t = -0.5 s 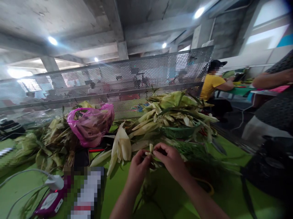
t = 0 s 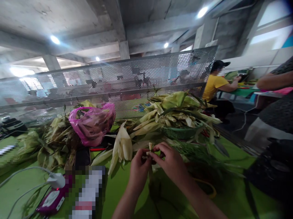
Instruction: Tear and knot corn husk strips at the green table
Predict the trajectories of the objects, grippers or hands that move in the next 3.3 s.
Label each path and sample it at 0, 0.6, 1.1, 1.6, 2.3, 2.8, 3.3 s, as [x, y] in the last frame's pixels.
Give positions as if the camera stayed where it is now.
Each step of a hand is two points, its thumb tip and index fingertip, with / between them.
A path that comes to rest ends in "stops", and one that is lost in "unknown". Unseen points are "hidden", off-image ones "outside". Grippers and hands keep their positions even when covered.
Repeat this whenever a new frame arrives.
knotted corn husk figure: [150, 154] [148, 154] [146, 154] [148, 155] [146, 159] [145, 159] [143, 157]
yellow-handled scissors: [200, 181] [200, 181] [200, 181] [200, 181] [200, 181] [181, 173] [182, 170]
left hand: [153, 156]/[151, 153] [150, 154]/[148, 154] [146, 153]/[145, 154] [148, 158]/[150, 152] [148, 155]/[148, 156] [145, 152]/[144, 154] [143, 151]/[143, 153]
right hand: [152, 152]/[154, 151] [155, 154]/[153, 154] [152, 155]/[153, 157] [154, 152]/[152, 151] [165, 154]/[162, 150] [201, 181]/[182, 171] [180, 173]/[173, 158]

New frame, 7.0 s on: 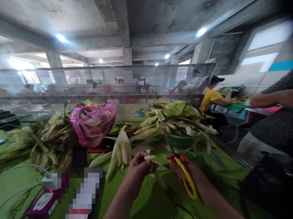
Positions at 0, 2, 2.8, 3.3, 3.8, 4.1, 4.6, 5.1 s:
knotted corn husk figure: [150, 160] [147, 158] [137, 153] [136, 149] [136, 149] [135, 148] [145, 156] [144, 156]
yellow-handled scissors: [179, 165] hidden [181, 188] [159, 182] [154, 180] [162, 181] [164, 188] [176, 187]
left hand: [151, 159]/[148, 158] [149, 158]/[148, 156] [135, 149]/[133, 152] [134, 149]/[133, 152] [134, 149]/[133, 152] [132, 147]/[131, 150] [147, 157]/[145, 155] [145, 153]/[145, 159]

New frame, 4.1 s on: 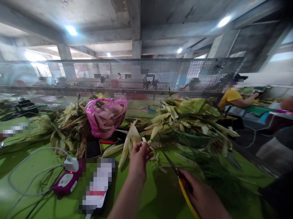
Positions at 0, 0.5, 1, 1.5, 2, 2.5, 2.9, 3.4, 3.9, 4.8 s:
knotted corn husk figure: [149, 143] [160, 152] [160, 152] [166, 154] [166, 156] [162, 147] [160, 146] [160, 146] [158, 147] [167, 154]
yellow-handled scissors: [179, 177] [188, 183] [204, 188] stops
left hand: [147, 142]/[144, 144] [163, 152]/[159, 150] [160, 149]/[160, 155] [167, 153]/[165, 153] [172, 164]/[167, 163] [166, 154]/[162, 153] [165, 154]/[162, 153] [166, 155]/[162, 154] [165, 154]/[162, 152] [171, 161]/[163, 156]
right hand: [177, 183]/[173, 174] [176, 163]/[172, 156] [164, 158]/[162, 163] [170, 150]/[169, 151] [168, 151]/[169, 155] [170, 156]/[168, 158] [168, 158]/[170, 162] [173, 154]/[173, 153] [168, 160]/[168, 164] [169, 157]/[169, 160]

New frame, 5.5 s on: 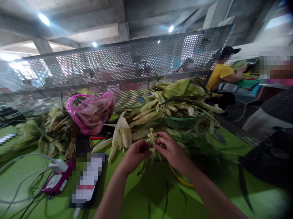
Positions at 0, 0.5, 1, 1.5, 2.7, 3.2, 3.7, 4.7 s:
knotted corn husk figure: [152, 139] [151, 139] [164, 128] [153, 130] [142, 128] [135, 125] [147, 132] [146, 133]
left hand: [152, 153]/[152, 147] [146, 156]/[151, 153] [143, 143]/[145, 143] [156, 133]/[152, 130] [145, 128]/[141, 128] [135, 122]/[133, 123] [148, 133]/[146, 129] [145, 128]/[145, 131]
right hand: [155, 144]/[157, 149] [154, 144]/[155, 148] [166, 131]/[168, 136] [168, 138]/[166, 135] [165, 141]/[165, 141] [150, 153]/[150, 153] [148, 129]/[148, 127] [150, 138]/[150, 137]

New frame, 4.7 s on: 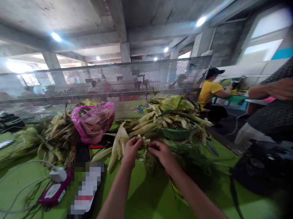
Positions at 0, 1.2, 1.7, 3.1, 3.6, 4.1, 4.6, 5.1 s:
knotted corn husk figure: [145, 143] [143, 139] [152, 135] [117, 121] hidden hidden hidden hidden
wide pale corn husk: [121, 139] [121, 139] [124, 138] hidden [132, 140] [139, 134] [140, 136] [135, 134]
left hand: [144, 138]/[143, 141] [143, 138]/[144, 138] [126, 148]/[120, 132] unknown
right hand: [148, 147]/[148, 147] [144, 149]/[145, 150] [154, 141]/[155, 141] [115, 124]/[116, 123] [136, 141]/[137, 139] [144, 137]/[144, 135] [148, 139]/[148, 137] [143, 148]/[142, 143]

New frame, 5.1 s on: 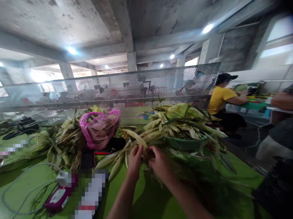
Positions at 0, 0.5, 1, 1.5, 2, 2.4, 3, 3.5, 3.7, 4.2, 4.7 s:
wide pale corn husk: [140, 142] [148, 140] [157, 138] [151, 140] [142, 139] [139, 137] [147, 140] [149, 139] [150, 139] [151, 139] [153, 142]
narrow pale corn husk strip: hidden [141, 135] [128, 142] [134, 142] stops
left hand: [143, 146]/[145, 147] [148, 151]/[147, 151] [130, 144]/[128, 143] [152, 153]/[149, 155] [149, 150]/[150, 150] [143, 149]/[143, 151] [151, 153]/[151, 153] [153, 154]/[152, 153] [153, 154]/[152, 154] [155, 155]/[154, 154] [153, 151]/[153, 153]
right hand: [147, 157]/[147, 152] [152, 150]/[150, 155] [162, 147]/[161, 149] [155, 147]/[154, 150] [149, 152]/[150, 155] [161, 143]/[159, 147] [153, 155]/[153, 157] [153, 155]/[153, 156] [154, 155]/[154, 156] [155, 156]/[155, 156] [156, 152]/[157, 153]

